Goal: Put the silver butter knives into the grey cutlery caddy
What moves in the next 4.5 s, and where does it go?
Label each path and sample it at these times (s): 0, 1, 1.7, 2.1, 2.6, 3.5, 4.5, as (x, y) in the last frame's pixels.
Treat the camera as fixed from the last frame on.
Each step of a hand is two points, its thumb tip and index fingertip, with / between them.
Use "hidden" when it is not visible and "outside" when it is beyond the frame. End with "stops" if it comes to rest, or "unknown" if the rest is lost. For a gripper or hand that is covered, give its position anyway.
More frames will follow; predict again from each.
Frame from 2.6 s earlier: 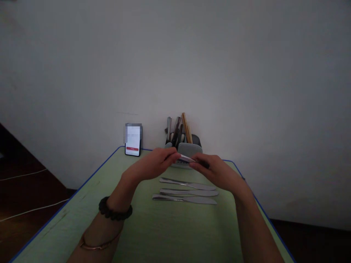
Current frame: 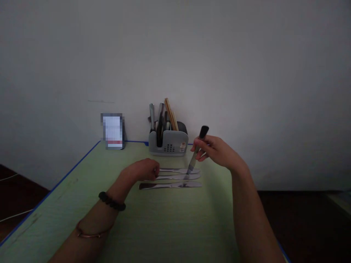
silver butter knife: (195, 155) (195, 149) (195, 148) (193, 146) (195, 139) (196, 141) (189, 140)
left hand: (151, 178)/(156, 177) (160, 170)/(162, 169) (159, 170)/(162, 170) (173, 166)/(171, 167) (175, 154)/(175, 164) (174, 159)/(176, 153) (163, 152)/(164, 155)
right hand: (193, 141)/(193, 149) (191, 136)/(192, 148) (190, 136)/(191, 148) (195, 128)/(192, 142) (202, 128)/(201, 127) (198, 126)/(201, 129) (202, 118)/(200, 127)

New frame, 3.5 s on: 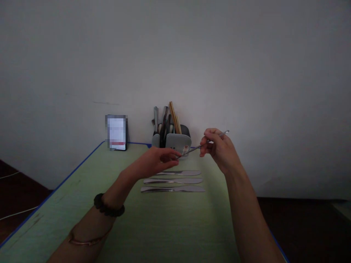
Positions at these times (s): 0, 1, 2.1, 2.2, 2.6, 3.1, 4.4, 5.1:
silver butter knife: (200, 146) (194, 145) (167, 117) (167, 119) (165, 122) (166, 123) (163, 123) (161, 124)
left hand: (178, 164)/(180, 158) (167, 156)/(168, 159) (157, 144)/(161, 133) (158, 144)/(161, 133) (157, 144)/(161, 133) (157, 145)/(161, 133) (156, 144)/(159, 132) (156, 144)/(158, 133)
right hand: (203, 132)/(206, 134) (208, 124)/(205, 133) (168, 106)/(170, 106) (168, 109)/(169, 108) (171, 112)/(166, 110) (172, 111)/(168, 112) (156, 109)/(156, 108) (154, 108)/(151, 106)

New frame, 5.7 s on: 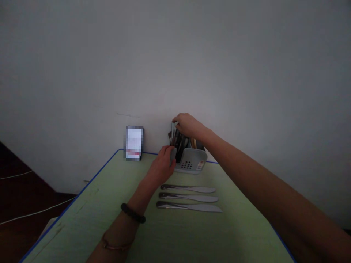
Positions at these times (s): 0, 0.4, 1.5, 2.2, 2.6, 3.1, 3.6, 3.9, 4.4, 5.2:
silver butter knife: (179, 140) (179, 140) (184, 142) (181, 149) (181, 147) (182, 146) (184, 149) (190, 144) (191, 144) (193, 142)
left hand: (174, 159)/(176, 147) (174, 159)/(176, 147) (174, 159)/(176, 147) (174, 159)/(175, 147) (174, 159)/(175, 147) (174, 159)/(175, 147) (175, 159)/(176, 147) (175, 159)/(176, 147) (175, 159)/(176, 147) (177, 170)/(178, 163)
right hand: (177, 125)/(173, 122) (182, 125)/(176, 124) (191, 136)/(186, 137) (177, 137)/(179, 140) (178, 137)/(180, 139) (178, 133)/(178, 134) (193, 143)/(190, 143) (196, 139)/(193, 135) (199, 139)/(196, 136) (202, 176)/(198, 166)

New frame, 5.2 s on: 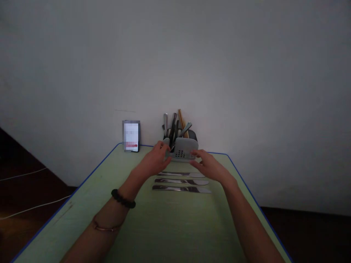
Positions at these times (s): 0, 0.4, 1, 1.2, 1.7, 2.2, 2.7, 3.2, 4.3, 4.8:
silver butter knife: (182, 174) (182, 174) (178, 177) (177, 177) (186, 172) (196, 163) (201, 166) (208, 160) (192, 151) (188, 154)
left hand: (169, 157)/(170, 151) (169, 177)/(173, 167) (162, 180)/(162, 178) (162, 179)/(164, 178) (173, 173)/(169, 174) (184, 157)/(180, 149) (183, 153)/(178, 148) (182, 149)/(179, 150) (178, 165)/(176, 168) (175, 170)/(176, 174)
right hand: (190, 161)/(188, 153) (190, 176)/(187, 167) (192, 182)/(188, 178) (191, 181)/(189, 178) (194, 175)/(195, 177) (192, 165)/(196, 169) (191, 162)/(193, 166) (198, 148)/(197, 154) (202, 142)/(197, 141) (193, 144)/(190, 147)

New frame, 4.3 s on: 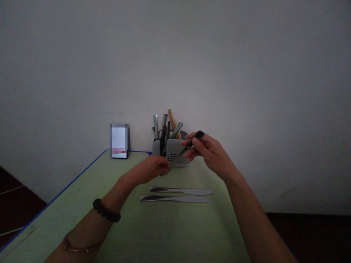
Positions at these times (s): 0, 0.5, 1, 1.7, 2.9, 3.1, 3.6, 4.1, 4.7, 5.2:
silver butter knife: (175, 131) (175, 131) (175, 131) (174, 132) (153, 131) stops
silver butter knife: (183, 151) (179, 156) (181, 148) (189, 155) (188, 144) (189, 120) (168, 119) (165, 133) stops
left hand: (168, 170)/(167, 173) (166, 176)/(167, 180) (166, 169)/(166, 173) (174, 131)/(170, 129) (156, 136)/(153, 130) stops
right hand: (192, 138)/(187, 139) (183, 143)/(180, 147) (185, 139)/(182, 140) (189, 141)/(188, 147) (192, 130)/(190, 135) (202, 98)/(196, 104) (171, 103)/(173, 103) (164, 125)/(165, 125) (168, 129)/(172, 131) (167, 126)/(168, 128)

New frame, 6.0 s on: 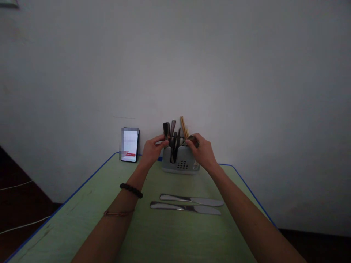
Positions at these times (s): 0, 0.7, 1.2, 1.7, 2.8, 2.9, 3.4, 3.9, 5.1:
silver butter knife: (167, 135) (167, 135) (162, 137) (161, 139) stops
silver butter knife: (188, 141) (188, 140) (189, 141) (187, 142) (181, 141) (184, 140) stops
silver butter knife: (191, 199) (191, 199) (191, 199) (191, 199) (191, 199) (191, 199) (191, 199) (191, 199) (186, 189)
left hand: (169, 141)/(170, 137) (169, 143)/(168, 139) (167, 141)/(163, 140) (167, 145)/(164, 144) (166, 145)/(162, 143) (165, 146)/(162, 147) (166, 176)/(163, 176) (162, 201)/(166, 189) (165, 189)/(163, 189)
right hand: (187, 140)/(188, 142) (187, 141)/(188, 139) (187, 141)/(187, 141) (190, 142)/(189, 141) (184, 137)/(183, 137) (187, 139)/(185, 138) (197, 167)/(194, 162) (191, 202)/(187, 193) (182, 189)/(184, 189)

